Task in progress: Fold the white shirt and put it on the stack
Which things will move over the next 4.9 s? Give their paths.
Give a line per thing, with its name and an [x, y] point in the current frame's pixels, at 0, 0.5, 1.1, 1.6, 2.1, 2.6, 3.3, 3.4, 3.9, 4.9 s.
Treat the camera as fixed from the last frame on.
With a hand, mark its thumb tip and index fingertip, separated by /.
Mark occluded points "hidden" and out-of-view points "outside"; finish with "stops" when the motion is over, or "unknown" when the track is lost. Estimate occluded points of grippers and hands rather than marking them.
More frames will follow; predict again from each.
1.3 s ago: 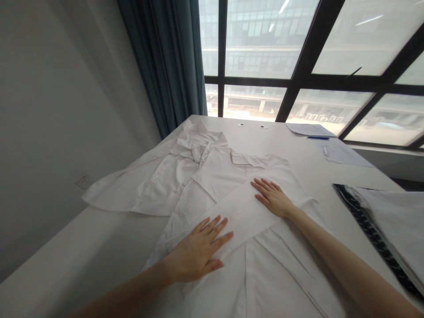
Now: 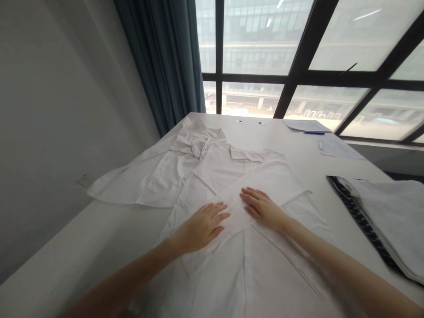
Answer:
white shirt: [240, 226] [240, 226] [240, 226] [240, 226] [240, 218] [241, 216] [249, 229] [248, 231] [249, 233] [253, 215]
left hand: [221, 228]/[230, 218] [224, 238]/[236, 223] [216, 254]/[228, 232] [203, 173]/[206, 167] [205, 152]/[205, 151] [211, 150]/[209, 149] [194, 184]/[190, 180] [191, 201]/[192, 197] [196, 209]/[209, 205] [194, 200]/[201, 194]
right hand: [248, 205]/[240, 194] [272, 196]/[267, 184] [288, 191]/[284, 182] [294, 179]/[293, 172] [284, 160]/[286, 159] [284, 155]/[285, 153] [331, 196]/[326, 193] [334, 220]/[325, 218] [320, 229]/[313, 227] [327, 224]/[317, 213]

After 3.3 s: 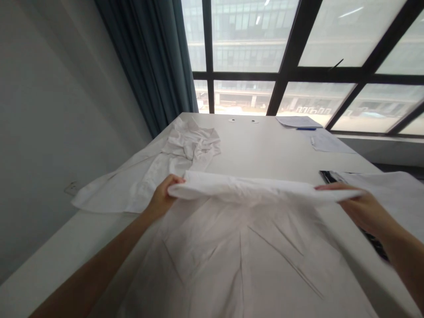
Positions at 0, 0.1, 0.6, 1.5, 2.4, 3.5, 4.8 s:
white shirt: [244, 234] [244, 235] [246, 236] [248, 219] [251, 225] [250, 230] [251, 230]
left hand: [185, 190]/[181, 185] [183, 208]/[184, 203] [189, 215]/[202, 210] [185, 207]/[193, 200] [193, 218]/[194, 204] [185, 248]/[188, 235] [219, 292]/[221, 275]
right hand: [325, 195]/[320, 192] [330, 219]/[321, 216] [316, 228]/[309, 226] [323, 223]/[312, 212] [332, 227]/[328, 219] unknown

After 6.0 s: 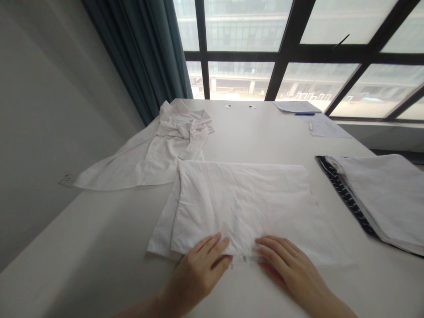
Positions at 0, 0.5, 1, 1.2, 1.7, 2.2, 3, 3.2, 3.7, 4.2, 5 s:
left hand: [227, 263]/[229, 261] [237, 261]/[239, 259] [239, 262]/[237, 268] [239, 265]/[236, 273] [218, 251]/[218, 247] [216, 254]/[214, 252] [218, 263]/[219, 256] [214, 257]/[213, 263] [213, 255]/[211, 263] [216, 234]/[225, 213] [181, 192]/[183, 180]
right hand: [264, 262]/[257, 253] [266, 260]/[260, 258] [263, 263]/[259, 265] [265, 270]/[262, 268] [287, 255]/[276, 249] [296, 261]/[286, 254] [288, 276]/[276, 267] [292, 276]/[277, 268] [281, 245]/[274, 248] [250, 239]/[238, 221] [215, 274]/[212, 260]

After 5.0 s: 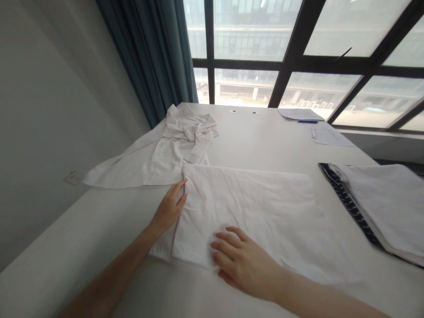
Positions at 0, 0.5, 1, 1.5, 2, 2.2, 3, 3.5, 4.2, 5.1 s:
left hand: [185, 193]/[187, 181] [184, 195]/[187, 187] [183, 192]/[187, 185] [192, 200]/[196, 190] [190, 201]/[195, 191] [190, 202]/[196, 193] [190, 195]/[195, 184] [189, 170]/[190, 165] [187, 167]/[192, 165] [219, 185]/[223, 172]
right hand: [218, 277]/[214, 262] [213, 271]/[210, 269] [211, 276]/[209, 273] [221, 259]/[219, 256] [222, 260]/[219, 261] [221, 264]/[218, 267] [220, 273]/[201, 274] [217, 284]/[197, 261] [218, 287]/[197, 262] [217, 293]/[196, 262]

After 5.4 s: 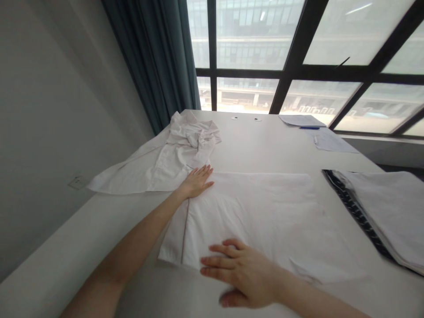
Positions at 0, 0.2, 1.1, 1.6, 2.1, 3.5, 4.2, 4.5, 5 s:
white shirt: [252, 219] [253, 220] [246, 222] [245, 226] [246, 225] [244, 227] [245, 216] stops
left hand: [211, 182]/[213, 170] [198, 173]/[199, 165] [187, 165]/[185, 159] [219, 174]/[222, 167] [253, 191]/[254, 178] [251, 205]/[255, 188] [247, 196]/[247, 180] [253, 242]/[256, 215] [237, 260]/[250, 233]
right hand: [224, 313]/[201, 271] [227, 314]/[203, 272] [266, 247]/[254, 226] [300, 184]/[295, 175] unknown

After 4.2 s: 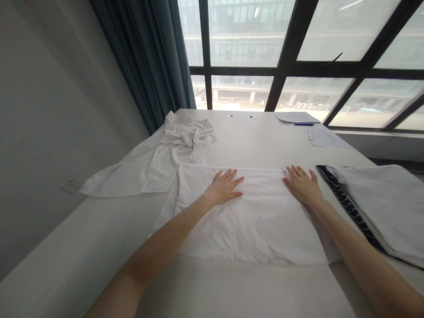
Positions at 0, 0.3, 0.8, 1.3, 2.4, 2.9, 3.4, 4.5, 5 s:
left hand: [243, 194]/[243, 179] [249, 240]/[251, 212] [233, 259]/[246, 231] [211, 256]/[222, 226] [211, 201]/[209, 184] [215, 188]/[211, 175] [225, 185]/[222, 171] [194, 171]/[189, 162] [184, 169]/[181, 165]
right hand: [285, 178]/[284, 169] [274, 227]/[266, 205] [291, 254]/[281, 227] [312, 257]/[307, 228] [275, 208]/[273, 189] [263, 194]/[260, 182] [250, 183]/[250, 172] [284, 173]/[285, 168] [291, 173]/[292, 169]

